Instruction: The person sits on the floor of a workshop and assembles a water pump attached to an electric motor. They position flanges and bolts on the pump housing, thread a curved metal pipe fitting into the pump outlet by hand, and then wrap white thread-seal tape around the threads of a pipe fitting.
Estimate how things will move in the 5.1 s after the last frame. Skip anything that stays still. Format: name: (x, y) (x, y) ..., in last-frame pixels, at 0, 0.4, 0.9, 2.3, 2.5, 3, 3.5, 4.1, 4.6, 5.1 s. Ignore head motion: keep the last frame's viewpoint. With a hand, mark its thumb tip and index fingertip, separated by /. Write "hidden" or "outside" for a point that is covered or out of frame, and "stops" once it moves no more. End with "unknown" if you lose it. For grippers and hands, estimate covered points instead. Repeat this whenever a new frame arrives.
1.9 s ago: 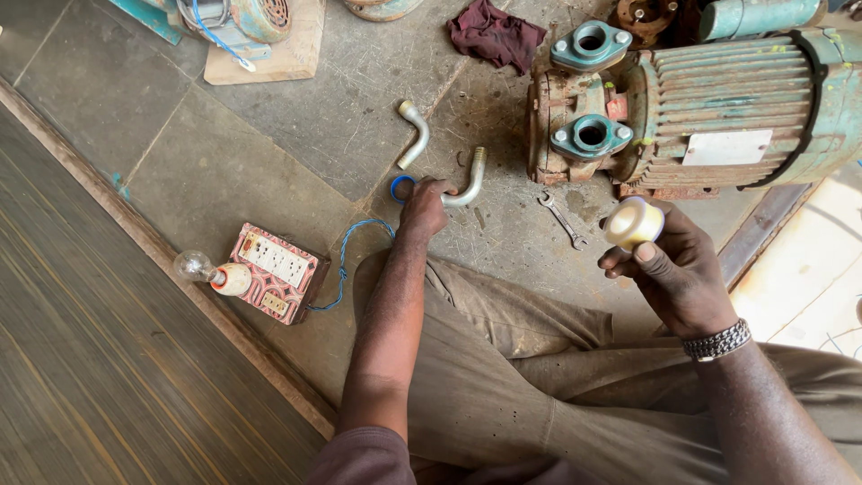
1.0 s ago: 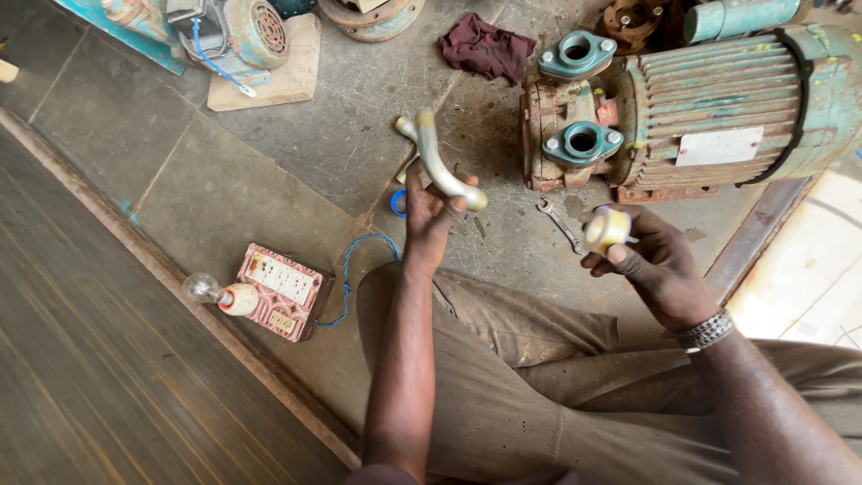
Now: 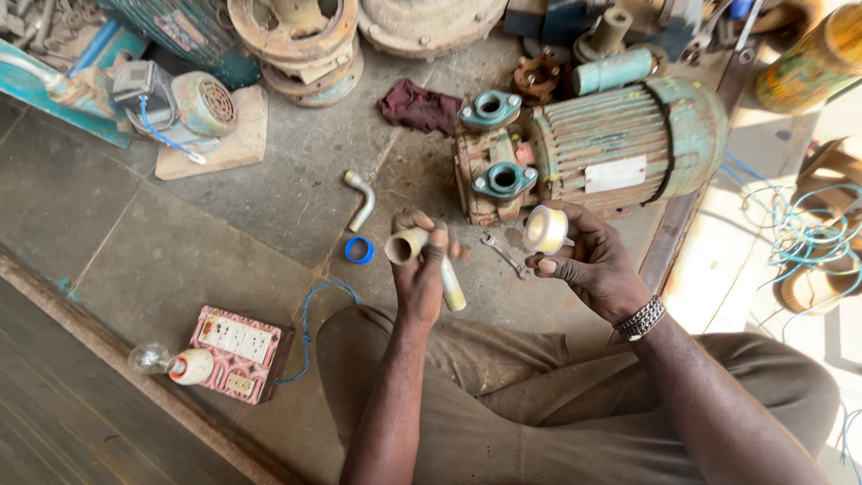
long curved metal pipe fitting: (434, 256) (497, 268) (518, 270) (514, 247) (516, 242) (523, 241) (524, 242) (521, 240) (520, 236) (522, 227)
roll of thread-seal tape: (545, 229) (549, 219) (559, 226) (589, 202) (584, 201) (597, 221) (593, 223) (594, 222) (591, 213) (584, 204)
left hand: (441, 235)/(432, 228) (541, 243)/(543, 214) (549, 238)/(549, 216) (520, 258)/(533, 239) (527, 259)/(540, 232) (570, 285)/(546, 227) (577, 263)/(547, 236) (574, 258)/(549, 236) (573, 251)/(544, 231) (580, 237)/(557, 227)
right hand: (543, 264)/(543, 208) (565, 243)/(546, 187) (552, 260)/(552, 205) (585, 229)/(601, 178) (595, 239)/(602, 195) (608, 233)/(619, 236) (605, 236)/(611, 239) (608, 234)/(614, 238) (598, 236)/(607, 226) (573, 242)/(595, 212)

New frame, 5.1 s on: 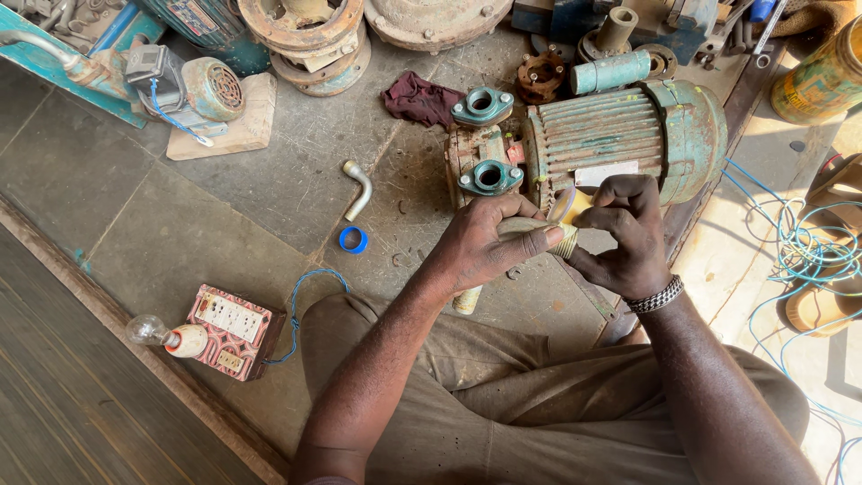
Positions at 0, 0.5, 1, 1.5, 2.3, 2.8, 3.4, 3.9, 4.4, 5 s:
long curved metal pipe fitting: (504, 228) (504, 218) (496, 203) (486, 176) (516, 263) (456, 148) (506, 290) (435, 201) (424, 192) (433, 208)
roll of thread-seal tape: (571, 207) (582, 193) (559, 218) (562, 247) (602, 178) (535, 249) (633, 165) (565, 223) (574, 251) (548, 293)
left hand: (557, 241)/(541, 230) (560, 225)/(544, 220) (550, 193)/(541, 191) (539, 161)/(518, 158) (559, 276)/(555, 259) (492, 121)/(480, 119) (542, 309)/(538, 292) (438, 157)/(441, 151) (433, 196)/(413, 179) (468, 216)/(429, 188)
right hand: (559, 245)/(580, 217) (567, 229)/(591, 204) (556, 243)/(585, 185) (550, 279)/(585, 219) (603, 222)/(610, 160) (535, 280)/(550, 196) (627, 201)/(641, 148) (557, 249)/(559, 196) (575, 290)/(574, 207) (559, 334)/(540, 277)

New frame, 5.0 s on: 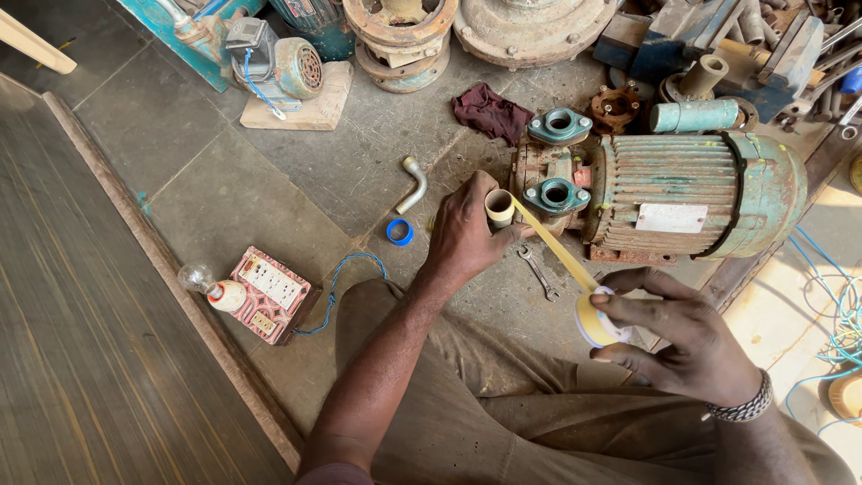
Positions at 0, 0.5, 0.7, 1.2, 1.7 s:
long curved metal pipe fitting: (496, 216) (497, 215) (508, 236) (524, 234) (532, 237)
roll of thread-seal tape: (603, 318) (609, 282) (609, 281) (613, 273) (663, 258)
left hand: (528, 230)/(496, 195) (515, 219)/(513, 184) (524, 212)/(512, 187) (530, 225)/(545, 206) (558, 272)/(541, 207)
right hand: (605, 361)/(599, 301) (602, 320)/(603, 267) (604, 316)/(608, 266) (609, 306)/(620, 262) (644, 289)/(690, 242)

